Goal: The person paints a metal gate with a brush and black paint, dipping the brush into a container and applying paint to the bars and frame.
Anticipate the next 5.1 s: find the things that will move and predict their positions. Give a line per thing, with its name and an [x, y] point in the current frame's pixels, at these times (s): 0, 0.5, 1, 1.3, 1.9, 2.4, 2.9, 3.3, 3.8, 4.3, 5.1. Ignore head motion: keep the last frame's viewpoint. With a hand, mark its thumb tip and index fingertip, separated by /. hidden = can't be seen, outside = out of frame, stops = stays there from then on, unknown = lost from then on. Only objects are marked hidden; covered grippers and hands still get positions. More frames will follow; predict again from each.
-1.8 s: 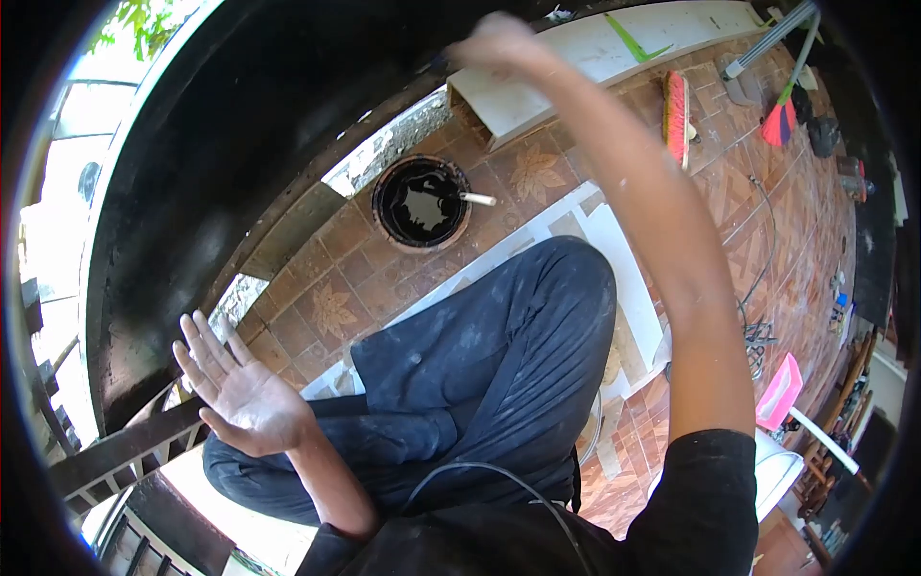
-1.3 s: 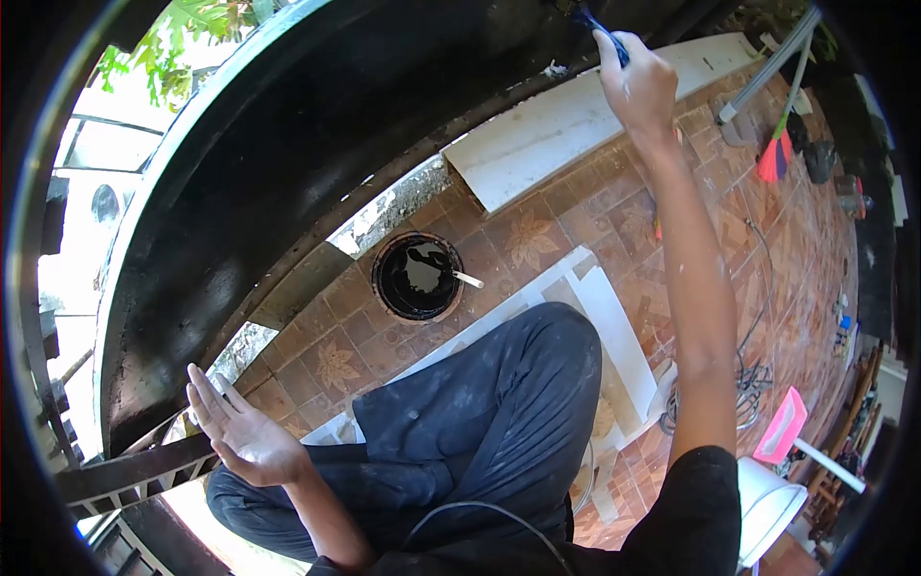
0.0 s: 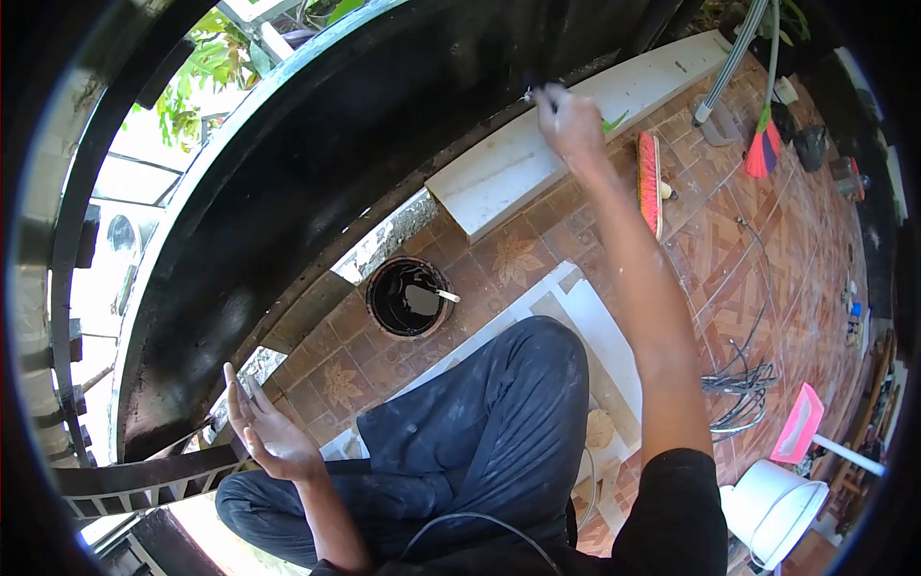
blue-handled paintbrush: [544, 92] [542, 87] [501, 95] [516, 66] [510, 79] [504, 76] [498, 114] [500, 109] [509, 49] [486, 85] [506, 58]
left hand: [246, 432]/[226, 380] [239, 436]/[219, 386] [236, 440]/[218, 389] [239, 438]/[222, 387] [248, 429]/[235, 378] [251, 424]/[241, 375] [248, 425]/[236, 376] [320, 413]/[279, 345] [346, 395]/[307, 336] [314, 374]/[275, 337] unknown
right hand: [538, 91]/[547, 97] [531, 97]/[540, 103] [508, 99]/[524, 101] [521, 84]/[538, 84] [547, 81]/[550, 84] [511, 79]/[517, 77] [505, 113]/[506, 107] [503, 107]/[506, 101] [527, 61]/[530, 53] [490, 85]/[496, 79] [524, 61]/[530, 56]

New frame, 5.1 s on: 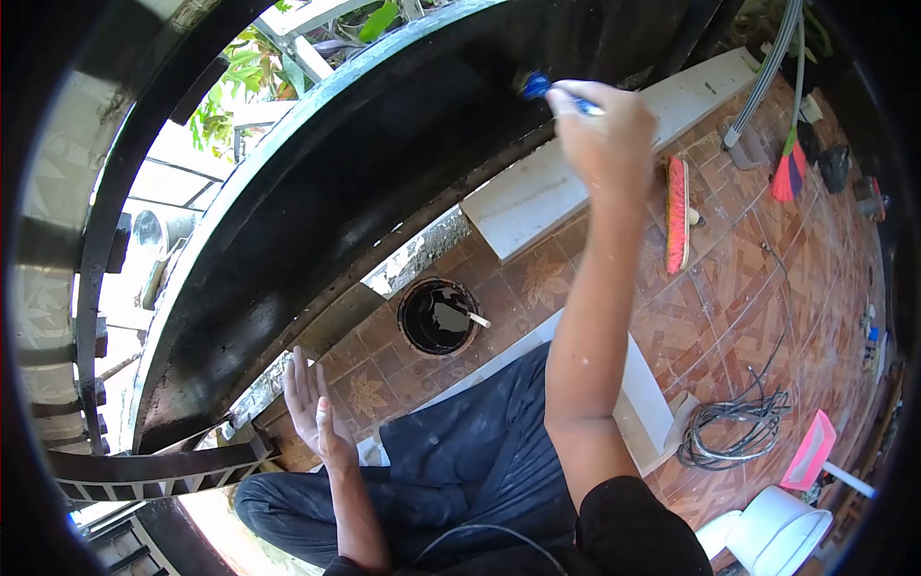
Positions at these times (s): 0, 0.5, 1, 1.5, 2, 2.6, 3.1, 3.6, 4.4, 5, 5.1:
blue-handled paintbrush: [544, 88] [539, 92] [553, 85] [406, 145] [476, 105] [581, 57] [501, 94] [561, 77] [546, 144] [478, 149] [522, 144]
right hand: [562, 92]/[568, 86] [547, 95]/[552, 87] [562, 88]/[572, 81] [418, 153]/[426, 140] [491, 119]/[497, 109] [602, 75]/[604, 71] [515, 107]/[519, 99] [586, 82]/[582, 81] [544, 145]/[546, 142] [480, 152]/[497, 144] [506, 146]/[523, 146]

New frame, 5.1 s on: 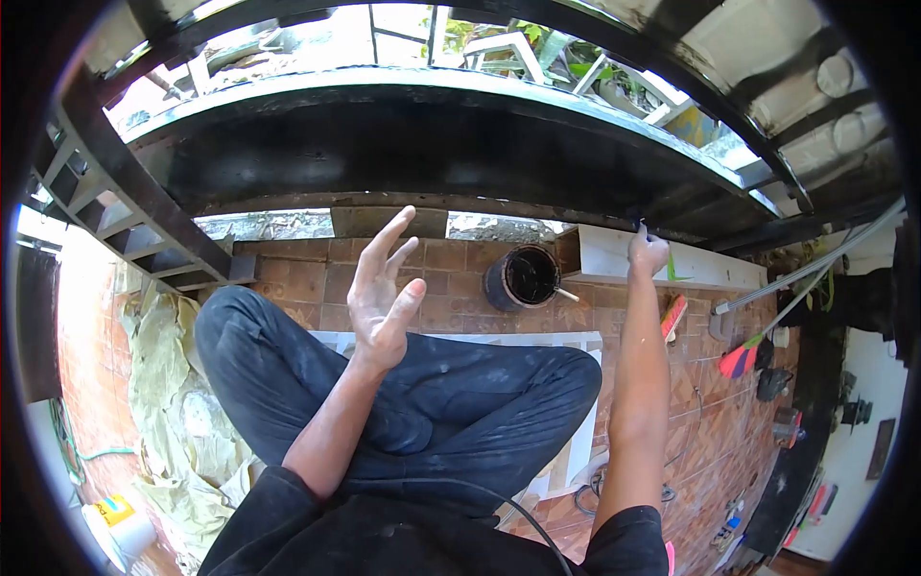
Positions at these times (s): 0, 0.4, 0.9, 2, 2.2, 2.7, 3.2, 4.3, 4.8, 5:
blue-handled paintbrush: [642, 226] [374, 198] [602, 220] [574, 281] [563, 273] [542, 279] [551, 280] [583, 291] [584, 279] [584, 278]
left hand: [420, 283]/[400, 216] [352, 237]/[368, 235] [365, 238]/[386, 245] [485, 325]/[474, 287] [487, 322]/[476, 284] [483, 324]/[473, 281] stops
right hand: [636, 220]/[638, 227] [392, 209]/[402, 200] [607, 249]/[613, 248] [600, 279]/[600, 280] [590, 258]/[588, 265] [559, 259]/[562, 267] [565, 262]/[566, 270] [645, 272]/[627, 285] [650, 270]/[626, 277] [652, 268]/[634, 276]

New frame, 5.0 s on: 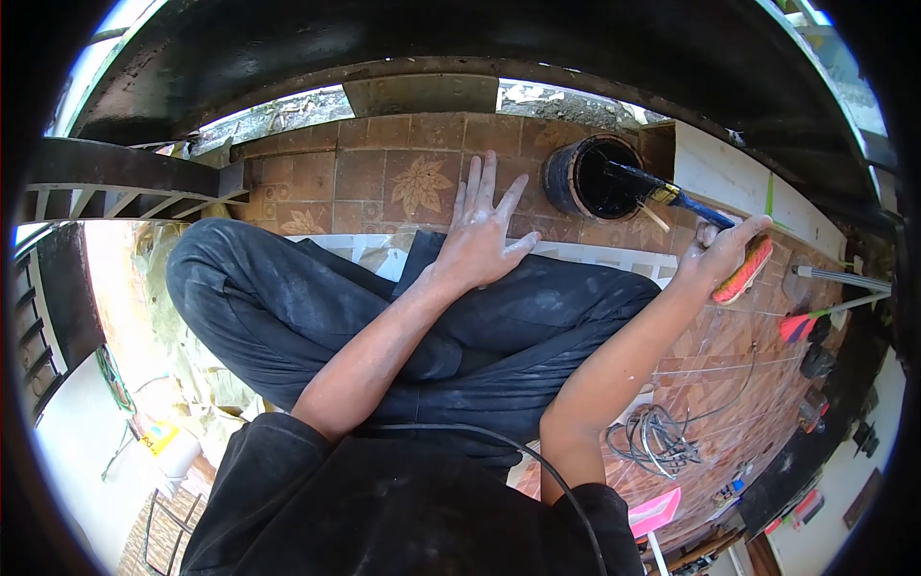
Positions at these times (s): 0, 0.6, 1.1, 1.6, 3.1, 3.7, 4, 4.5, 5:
blue-handled paintbrush: [679, 199] [696, 199] [689, 200] [689, 199] [678, 191] [701, 204] [705, 208] [711, 215] [715, 220]
right hand: [769, 217]/[743, 216] [770, 233]/[746, 238] [773, 233]/[743, 234] [773, 228]/[745, 223] [775, 212]/[730, 214] [795, 233]/[750, 230] [809, 250]/[756, 237] [827, 291]/[770, 249] [822, 285]/[764, 259]

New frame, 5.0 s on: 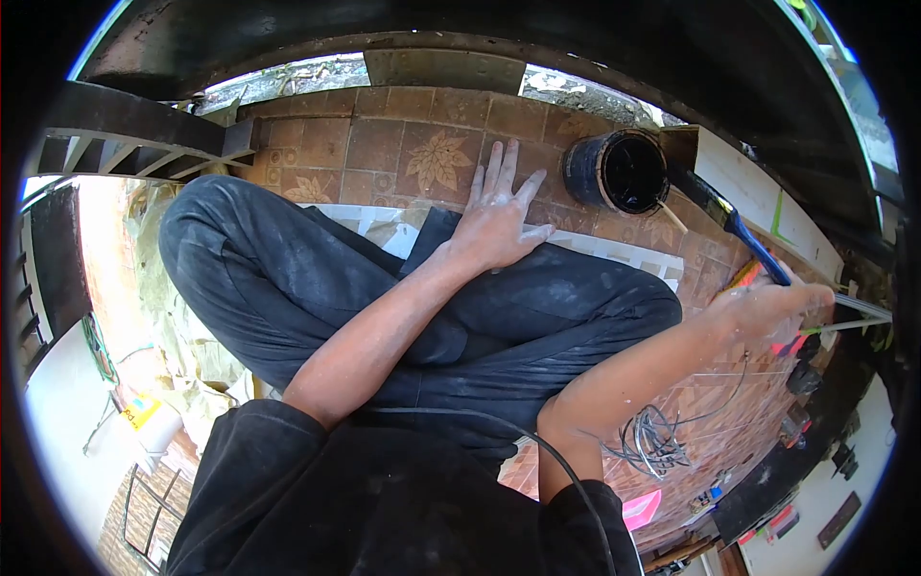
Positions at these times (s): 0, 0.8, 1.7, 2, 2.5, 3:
blue-handled paintbrush: [737, 226] [723, 217] [724, 244] [680, 230] [678, 233] [715, 232]
right hand: [831, 299]/[779, 270] [796, 224]/[762, 236] [805, 315]/[771, 283] [755, 244]/[725, 252] [759, 236]/[721, 258] [805, 271]/[757, 272]

